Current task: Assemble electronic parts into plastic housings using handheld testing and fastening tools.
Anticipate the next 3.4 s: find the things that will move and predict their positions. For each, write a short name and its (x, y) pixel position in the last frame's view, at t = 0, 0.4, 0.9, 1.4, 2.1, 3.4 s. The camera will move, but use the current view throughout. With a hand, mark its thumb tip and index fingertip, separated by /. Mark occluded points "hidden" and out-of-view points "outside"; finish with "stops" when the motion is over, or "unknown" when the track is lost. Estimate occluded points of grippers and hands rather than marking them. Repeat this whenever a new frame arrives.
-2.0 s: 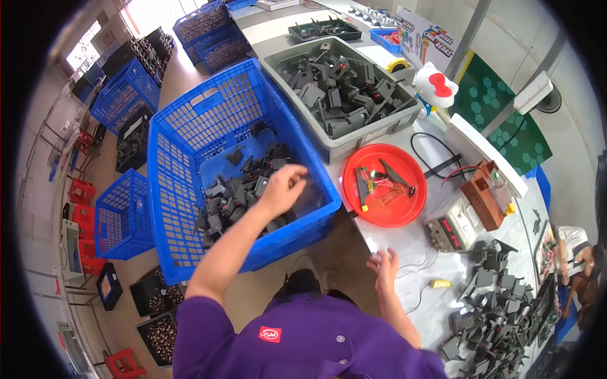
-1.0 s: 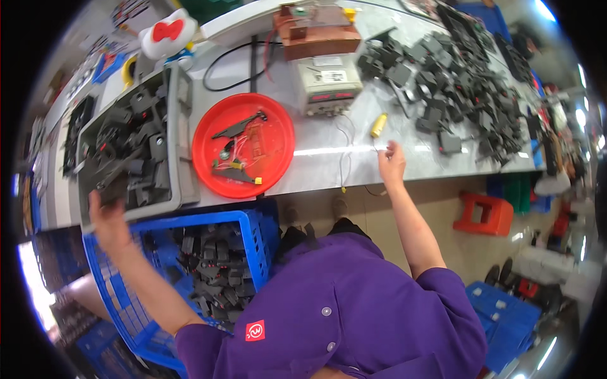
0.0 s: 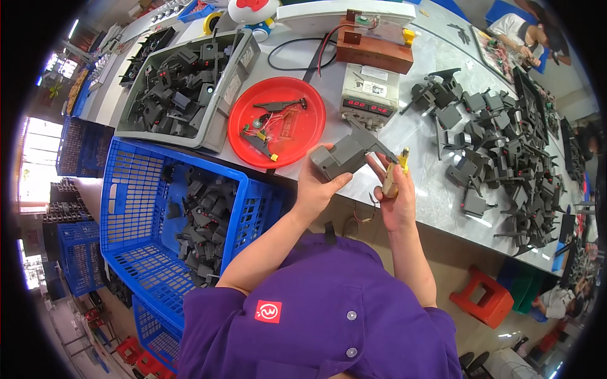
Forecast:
dark gray plastic housing with red buttons: (345, 154) (335, 163) (334, 159) (325, 153) (329, 153) (325, 144)
yellow test plug with wires: (396, 171) (388, 148) (396, 136) (348, 185) (347, 180) (339, 185)
left hand: (350, 177)/(333, 147) (313, 146)/(328, 149) (326, 152)/(339, 151) (313, 138)/(331, 141) (320, 141)/(331, 144) (321, 142)/(332, 142)
right hand: (398, 165)/(392, 156) (385, 141)/(377, 137) (390, 137)/(386, 131) (340, 189)/(346, 172) (339, 182)/(345, 167) (334, 188)/(350, 153)

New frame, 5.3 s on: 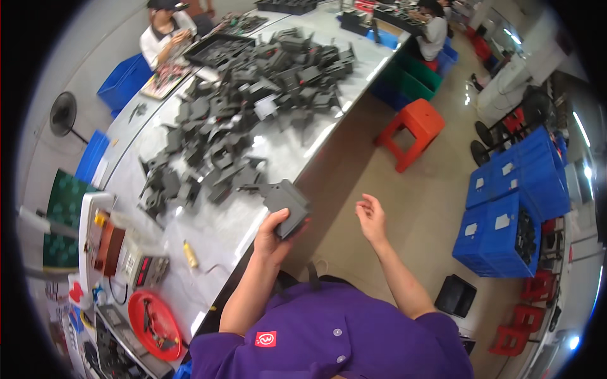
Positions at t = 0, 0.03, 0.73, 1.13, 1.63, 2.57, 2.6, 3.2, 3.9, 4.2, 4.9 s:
dark gray plastic housing with red buttons: (286, 206) (301, 196) (391, 78) (375, 59) (371, 43) (375, 47) (375, 47) (374, 45) (372, 49) (365, 45) (372, 43)
black electric screwdriver: (376, 31) (376, 31) (376, 31) (376, 31) (377, 35) (383, 7) (382, 7) (379, 10) (380, 12) (381, 11) (384, 6)
left hand: (279, 214)/(289, 206) (297, 202)/(305, 194) (390, 71)/(394, 80) (369, 53)/(373, 59) (365, 39)/(368, 43) (373, 42)/(372, 48) (373, 42)/(372, 48) (374, 40)/(369, 45) (371, 45)/(368, 50) (361, 41)/(364, 44) (371, 39)/(367, 43)
right hand: (355, 209)/(359, 198) (369, 205)/(373, 195) (419, 106)/(421, 103) (395, 61)/(395, 59) (372, 38)/(380, 34) (378, 6)/(375, 5) (377, 6)/(374, 5) (372, 11)/(372, 9) (374, 12)/(374, 10) (377, 8)/(376, 7) (379, 7)/(377, 4)

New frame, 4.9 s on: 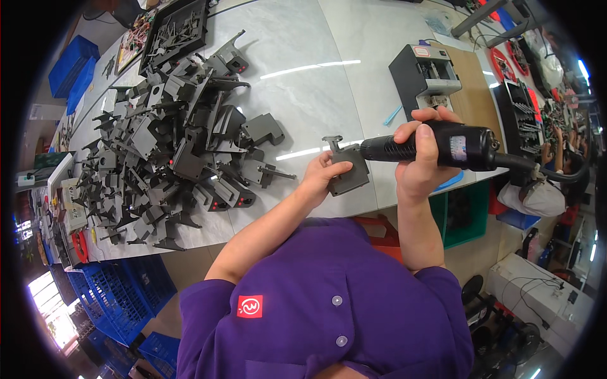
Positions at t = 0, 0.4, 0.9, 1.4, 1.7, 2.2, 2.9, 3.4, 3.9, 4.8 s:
dark gray plastic housing with red buttons: (348, 170) (349, 171) (343, 167) (347, 172) (347, 170) (345, 168) (348, 172) (342, 163) (344, 151) (333, 143)
black electric screwdriver: (430, 148) (418, 141) (432, 140) (414, 140) (419, 139) (427, 146) (414, 147) (431, 153) (403, 173) (392, 167)
left hand: (349, 164)/(348, 154) (351, 166)/(346, 153) (345, 161)/(340, 152) (349, 165)/(343, 155) (349, 165)/(342, 154) (343, 162)/(340, 152) (348, 165)/(340, 152) (338, 152)/(338, 149) (340, 140)/(338, 140) (333, 136)/(319, 134)
right hand: (423, 130)/(440, 106) (407, 124)/(421, 108) (432, 120)/(447, 98) (402, 121)/(420, 105) (411, 120)/(429, 102) (425, 126)/(445, 103) (397, 126)/(416, 114) (436, 132)/(454, 105) (401, 157)/(420, 120) (392, 141)/(411, 129)

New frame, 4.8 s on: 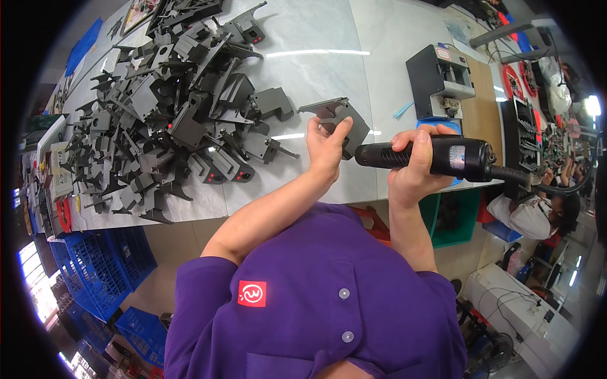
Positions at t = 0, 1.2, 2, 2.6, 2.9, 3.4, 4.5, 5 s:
dark gray plastic housing with red buttons: (346, 126) (350, 126) (338, 131) (349, 145) (359, 160) (362, 160) (343, 147) (349, 151)
black electric screwdriver: (425, 156) (421, 158) (447, 153) (466, 154) (467, 158) (453, 153) (456, 148) (455, 153)
left hand: (348, 119)/(332, 115) (352, 120)/(337, 115) (328, 115)/(340, 116) (346, 130)/(359, 139) (360, 152)/(364, 149) (365, 152)/(366, 147) (335, 134)/(353, 134) (340, 133)/(358, 136)
right hand: (419, 132)/(437, 125) (408, 138)/(430, 120) (462, 136)/(478, 117) (487, 136)/(497, 123) (474, 144)/(495, 122) (446, 138)/(470, 117) (469, 133)/(486, 118) (466, 139)/(475, 129)

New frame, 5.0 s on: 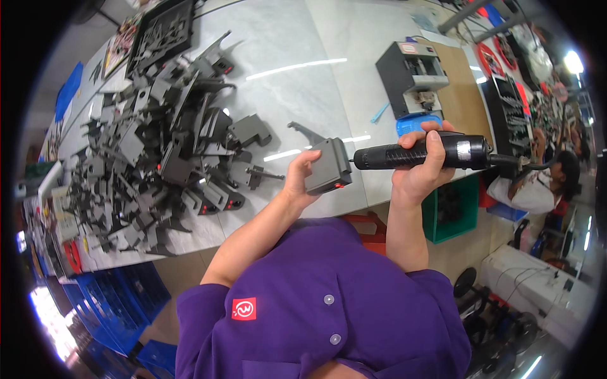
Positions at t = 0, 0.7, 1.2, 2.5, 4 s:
dark gray plastic housing with red buttons: (327, 167) (429, 59) (353, 115) (314, 154) (302, 141)
black electric screwdriver: (421, 154) (447, 179) (422, 162) (386, 132) (386, 132)
left hand: (315, 151)/(335, 150) (433, 41)/(429, 50) (350, 100)/(353, 97) (289, 122)/(324, 128) (272, 112)/(306, 116)
right hand: (435, 135)/(445, 122) (431, 164)/(437, 162) (418, 144)/(424, 146) (307, 160)/(327, 126) (340, 129)/(345, 121)

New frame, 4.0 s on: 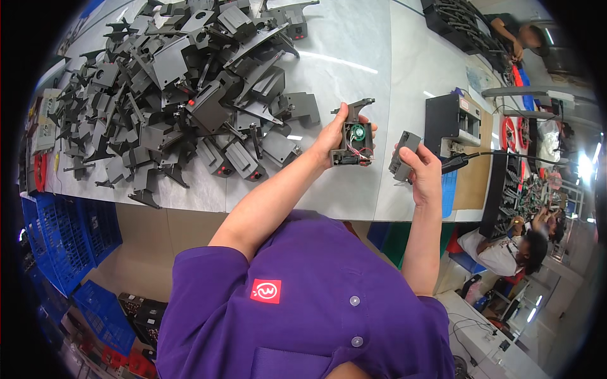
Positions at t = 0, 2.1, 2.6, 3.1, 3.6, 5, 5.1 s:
dark gray plastic housing with red buttons: (355, 141) (352, 142) (356, 147) (356, 150) (359, 151) stops
dark gray plastic housing cover: (404, 156) (364, 173) (363, 174) (364, 176) (365, 181) stops
left hand: (340, 101)/(366, 120) (335, 110)/(366, 122) (344, 113)/(371, 126) (346, 115)/(368, 126) (348, 118)/(367, 126) (356, 118)/(369, 131) (355, 118)/(369, 130)
right hand: (402, 150)/(401, 142) (354, 174)/(376, 163) (354, 177)/(376, 163) (354, 176)/(377, 162) (382, 164)/(384, 158) (378, 166)/(375, 162) (380, 165)/(377, 161)

